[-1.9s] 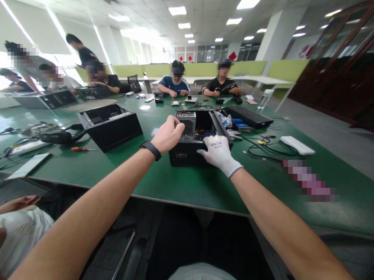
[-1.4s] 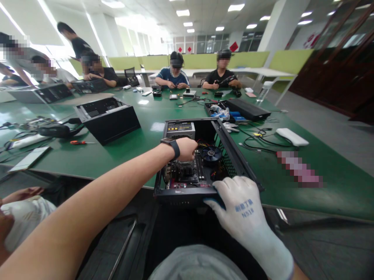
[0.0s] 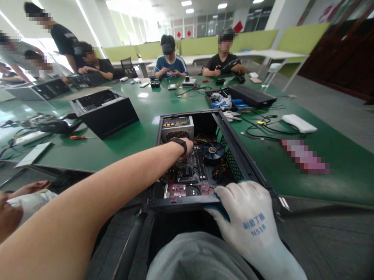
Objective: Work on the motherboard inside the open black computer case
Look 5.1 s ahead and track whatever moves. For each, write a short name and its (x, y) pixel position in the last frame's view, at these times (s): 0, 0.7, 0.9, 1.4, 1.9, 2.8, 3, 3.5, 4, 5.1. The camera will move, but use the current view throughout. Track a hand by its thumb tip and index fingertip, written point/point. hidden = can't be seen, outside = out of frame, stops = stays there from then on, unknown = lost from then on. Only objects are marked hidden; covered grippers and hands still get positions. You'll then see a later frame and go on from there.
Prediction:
open black computer case with motherboard: (200, 162) (200, 162) (200, 162) (200, 161) (197, 150) (190, 119) (191, 126) (197, 156) (197, 162) (197, 161)
left hand: (183, 166)/(186, 154) (183, 167)/(186, 155) (183, 167)/(187, 155) (185, 166)/(187, 157) (196, 128)/(190, 131) (173, 105)/(173, 110) (181, 110)/(180, 112) (188, 156)/(188, 150) (183, 169)/(185, 157) (194, 163)/(190, 154)
right hand: (211, 203)/(217, 196) (211, 203)/(217, 196) (211, 203)/(217, 197) (211, 202)/(217, 196) (204, 176)/(213, 170) (190, 127)/(197, 120) (192, 139)/(200, 133) (205, 195)/(213, 187) (207, 203)/(214, 194) (206, 203)/(214, 194)

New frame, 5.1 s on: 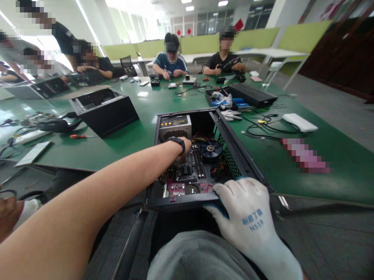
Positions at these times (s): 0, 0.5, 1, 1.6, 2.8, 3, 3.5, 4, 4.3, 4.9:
open black computer case with motherboard: (198, 160) (198, 160) (198, 160) (198, 160) (198, 160) (197, 147) (188, 110) (192, 117) (194, 134) (198, 158)
left hand: (194, 162)/(190, 153) (193, 165)/(192, 154) (201, 157)/(193, 150) (200, 160)/(193, 151) unknown
right hand: (208, 202)/(215, 192) (208, 202)/(215, 193) (208, 200)/(215, 192) (208, 201)/(216, 193) (209, 199)/(216, 191) (204, 173)/(213, 165) (194, 117)/(199, 110) (191, 126)/(199, 120) (197, 151)/(206, 145) (209, 199)/(215, 190)

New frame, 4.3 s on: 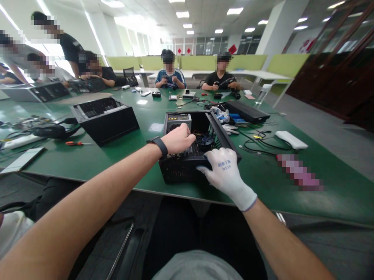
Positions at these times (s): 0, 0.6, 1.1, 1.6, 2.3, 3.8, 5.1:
open black computer case with motherboard: (196, 148) (201, 173) stops
left hand: (192, 136)/(190, 136) (184, 167)/(186, 162) (182, 178)/(184, 166) (184, 180)/(184, 166) (183, 180)/(185, 165) (179, 173)/(184, 166) (179, 173)/(183, 167)
right hand: (199, 165)/(207, 160) (212, 217)/(218, 208) stops

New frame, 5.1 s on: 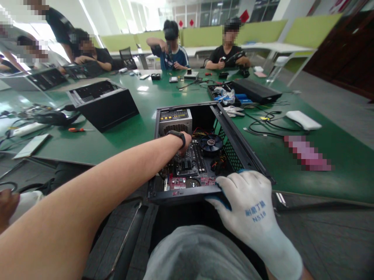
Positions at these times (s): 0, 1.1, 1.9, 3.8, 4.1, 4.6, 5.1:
open black computer case with motherboard: (200, 154) (200, 154) (200, 154) (199, 155) (196, 137) (187, 106) (188, 109)
left hand: (179, 156)/(183, 150) (188, 163)/(187, 149) (181, 159)/(183, 150) unknown
right hand: (209, 194)/(218, 185) (209, 193)/(218, 185) (210, 194)/(218, 185) (209, 191)/(218, 184) (204, 156)/(214, 148) (192, 110)/(197, 103) (187, 118)/(195, 111)

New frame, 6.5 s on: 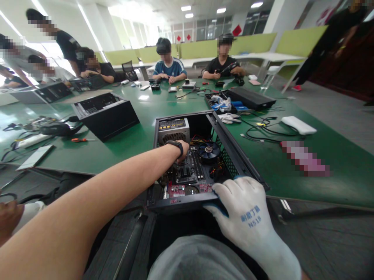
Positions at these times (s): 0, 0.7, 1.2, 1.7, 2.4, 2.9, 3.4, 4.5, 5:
left hand: (190, 170)/(192, 157) (191, 169)/(192, 156) (186, 171)/(184, 157) (184, 168)/(186, 158) (179, 165)/(183, 157) (184, 170)/(189, 158) (181, 170)/(185, 158) (179, 165)/(182, 158) (183, 166)/(183, 159)

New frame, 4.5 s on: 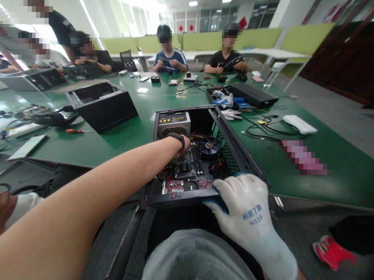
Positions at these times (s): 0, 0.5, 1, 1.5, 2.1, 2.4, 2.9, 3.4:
open black computer case with motherboard: (198, 157) (197, 157) (198, 157) (193, 132) (186, 105) (188, 110) (193, 144) (196, 158)
right hand: (208, 197)/(215, 188) (208, 196)/(216, 188) (203, 198)/(215, 188) (193, 141)/(206, 136) (191, 110)/(195, 104) (188, 119)/(195, 113) (198, 172)/(207, 166) (203, 200)/(211, 192)

